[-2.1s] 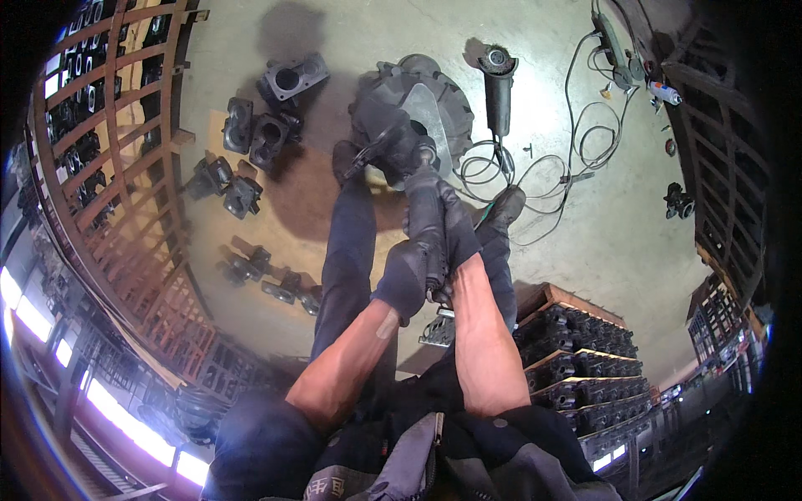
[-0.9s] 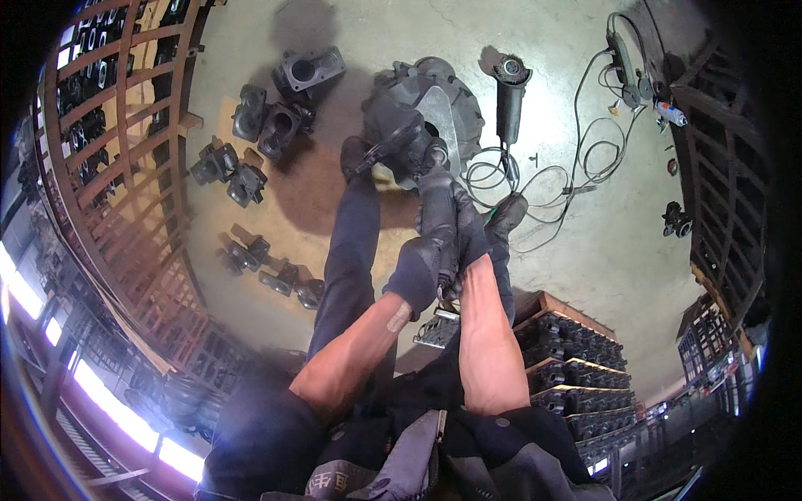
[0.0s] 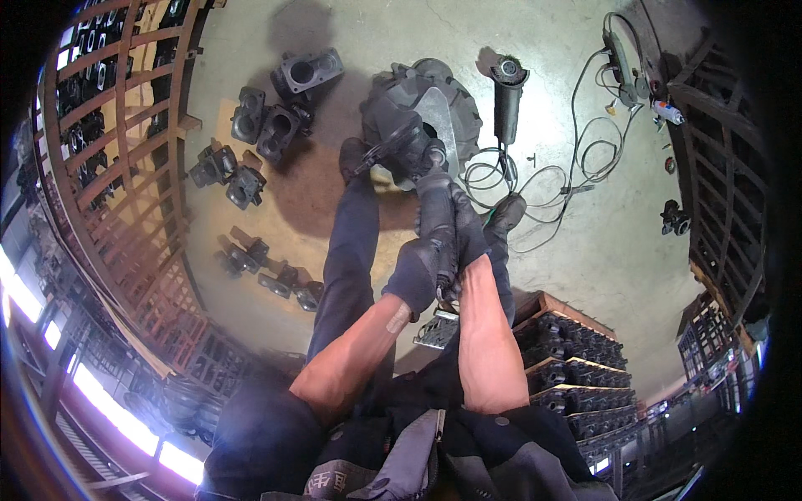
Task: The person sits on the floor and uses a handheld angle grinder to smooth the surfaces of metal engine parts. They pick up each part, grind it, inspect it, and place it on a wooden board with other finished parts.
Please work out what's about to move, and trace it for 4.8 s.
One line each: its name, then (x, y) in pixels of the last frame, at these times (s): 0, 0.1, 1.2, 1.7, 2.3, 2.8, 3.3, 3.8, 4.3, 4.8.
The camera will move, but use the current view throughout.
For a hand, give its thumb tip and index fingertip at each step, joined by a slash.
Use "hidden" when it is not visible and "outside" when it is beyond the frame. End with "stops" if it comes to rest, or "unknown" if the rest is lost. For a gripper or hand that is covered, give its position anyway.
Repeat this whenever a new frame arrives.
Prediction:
dark cast metal housing with flanges: (401, 142) (401, 142) (401, 142) (401, 142) (411, 138) (422, 124) (427, 123) (423, 117) (405, 136) (411, 132)
straight corded die grinder: (437, 219) (437, 220) (441, 229) (542, 232) (546, 149) (534, 155) stops
left hand: (444, 254)/(446, 258) (445, 255)/(447, 255) (440, 255)/(448, 258) (535, 263)/(531, 248) (408, 131)/(409, 117) (395, 124)/(397, 117) (415, 116)/(412, 113) (417, 110)/(409, 102) (406, 140)/(409, 138) (404, 140)/(406, 125)
right hand: (455, 185)/(426, 196) (454, 185)/(426, 196) (460, 199)/(430, 205) (525, 228)/(522, 213) (544, 124)/(543, 125) (545, 139)/(562, 135) (500, 147)/(500, 139) (515, 159)/(515, 157) (530, 173)/(532, 171) (499, 169)/(508, 167)

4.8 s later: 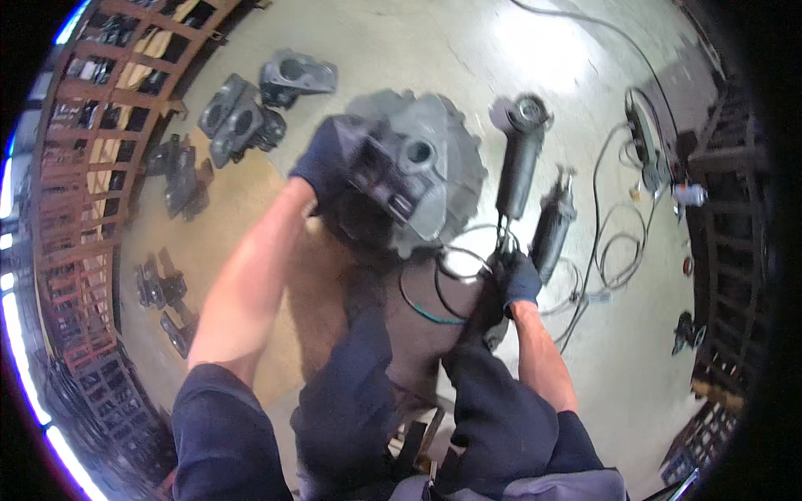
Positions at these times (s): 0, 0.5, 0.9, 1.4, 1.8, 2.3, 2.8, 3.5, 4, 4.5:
dark cast metal housing with flanges: (390, 170) (413, 175) (424, 174) (416, 181) (417, 177) (413, 182) (415, 185) (408, 185) stops
short metal cylindrical plug: (504, 267) (542, 262) (456, 142) (408, 142) (404, 141) (387, 140) (384, 140) hidden hidden hidden
left hand: (374, 149)/(383, 129) (388, 124)/(383, 127) (398, 121)/(397, 132) (394, 119)/(394, 124) (396, 127)/(392, 129) (399, 129)/(397, 121) (395, 126)/(395, 132) (389, 129)/(391, 135) (385, 131)/(386, 130) (391, 134)/(392, 123)
right hand: (496, 260)/(508, 260) (542, 263)/(545, 268) (469, 154)/(487, 137) (420, 154)/(440, 129) (409, 148)/(430, 131) (386, 91)/(406, 125) (383, 109)/(401, 127) (389, 127)/(406, 141) (384, 119)/(408, 141) (384, 142)/(418, 152)

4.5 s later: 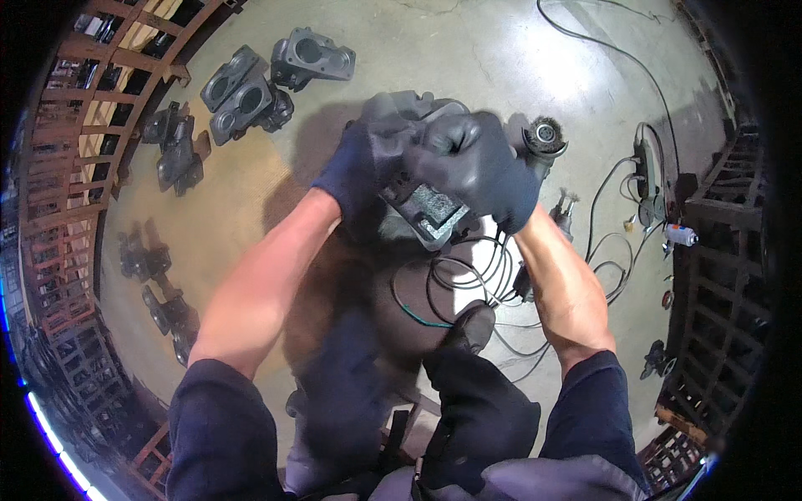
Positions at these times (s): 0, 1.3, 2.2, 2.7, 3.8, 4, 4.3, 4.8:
dark cast metal housing with flanges: (420, 194) (429, 166) (433, 177) (418, 182) (439, 164) (417, 166) (397, 164) (392, 170)
left hand: (416, 142)/(417, 129) (440, 174)/(423, 172) (462, 135)/(460, 123) (502, 121)/(494, 102) (394, 154)/(428, 129) (369, 156)/(396, 130) (359, 148)/(383, 127) (347, 163)/(361, 128)
right hand: (416, 156)/(450, 174) (517, 253)/(516, 267) (486, 208)/(478, 209) (488, 179)/(482, 175) (523, 190)/(519, 181) (505, 180)/(499, 164) (490, 180)/(487, 166) (429, 257)/(427, 225)

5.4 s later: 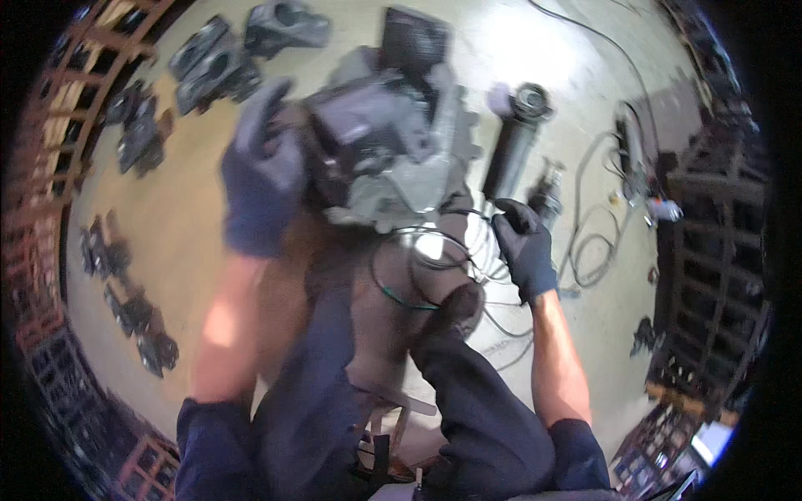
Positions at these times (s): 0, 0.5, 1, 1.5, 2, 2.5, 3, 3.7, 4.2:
dark cast metal housing with flanges: (370, 110) (370, 110) (370, 110) (370, 110) (396, 96) (398, 91) (397, 90) (399, 91) (387, 92)
straight corded die grinder: (543, 213) (542, 224) (565, 283) (496, 281) (472, 265) (467, 260) (470, 252) (453, 239) (457, 253)
left hand: (283, 127)/(283, 86) (350, 209)/(372, 162) (576, 355)/(541, 351) (359, 190)/(341, 169) (374, 79)/(365, 79) (369, 79)/(368, 72) (370, 79)/(362, 81) (372, 82)/(362, 84) (351, 62)/(337, 55)
right hand: (497, 219)/(499, 205) (531, 221)/(531, 229) (563, 302)/(556, 274) (493, 295)/(496, 280) (471, 279)/(477, 269) (469, 275)/(474, 267) (459, 269)/(471, 252) (441, 244)/(454, 236) (448, 256)/(460, 246)

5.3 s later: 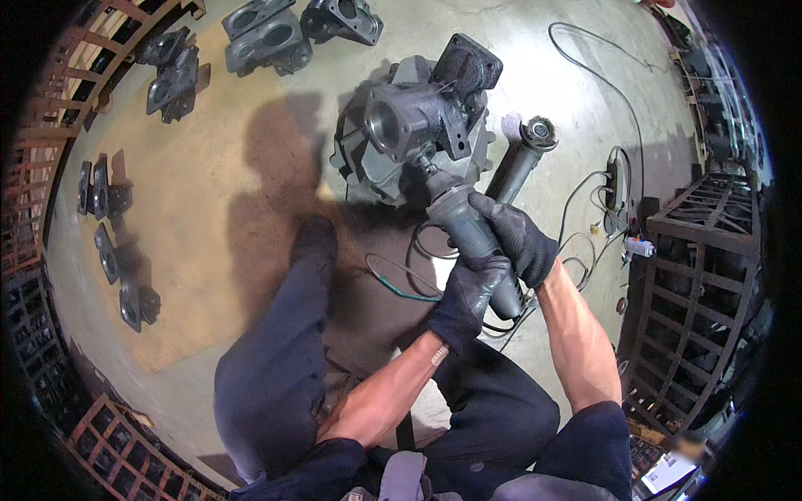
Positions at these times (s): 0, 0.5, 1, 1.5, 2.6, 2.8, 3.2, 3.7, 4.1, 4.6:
straight corded die grinder: (471, 233) (457, 204) (487, 219) (471, 226) (446, 209) (432, 209) (425, 214) (426, 220) (418, 218) (408, 241)

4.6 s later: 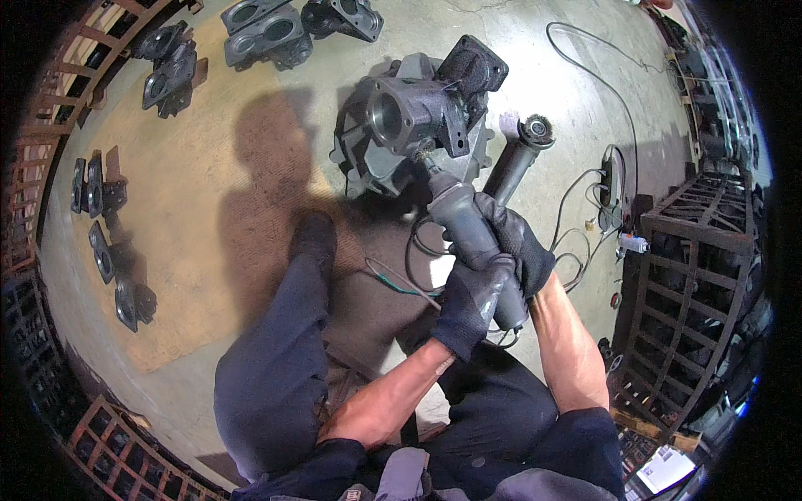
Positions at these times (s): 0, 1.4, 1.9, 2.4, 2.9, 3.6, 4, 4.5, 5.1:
straight corded die grinder: (471, 235) (574, 273) (593, 270) (545, 242) (565, 220) stops
short metal cylindrical plug: hidden (499, 243) (499, 243) (499, 243) (498, 238) (539, 237) (522, 208) (489, 170) (487, 170)
left hand: (506, 260)/(500, 254) (431, 139)/(411, 113) (399, 96)/(393, 81) (380, 96)/(403, 79) (407, 93)/(412, 89) (397, 121)/(409, 90) (393, 123)/(402, 97) (401, 119)/(408, 97) (399, 122)/(410, 100)
right hand: (482, 193)/(456, 207) (532, 266)/(523, 257) (532, 251)/(524, 250) (525, 240)/(534, 245) (479, 247)/(490, 251) (519, 241)/(512, 227) (510, 209)/(498, 200) (481, 180)/(473, 162) (468, 180)/(472, 168)

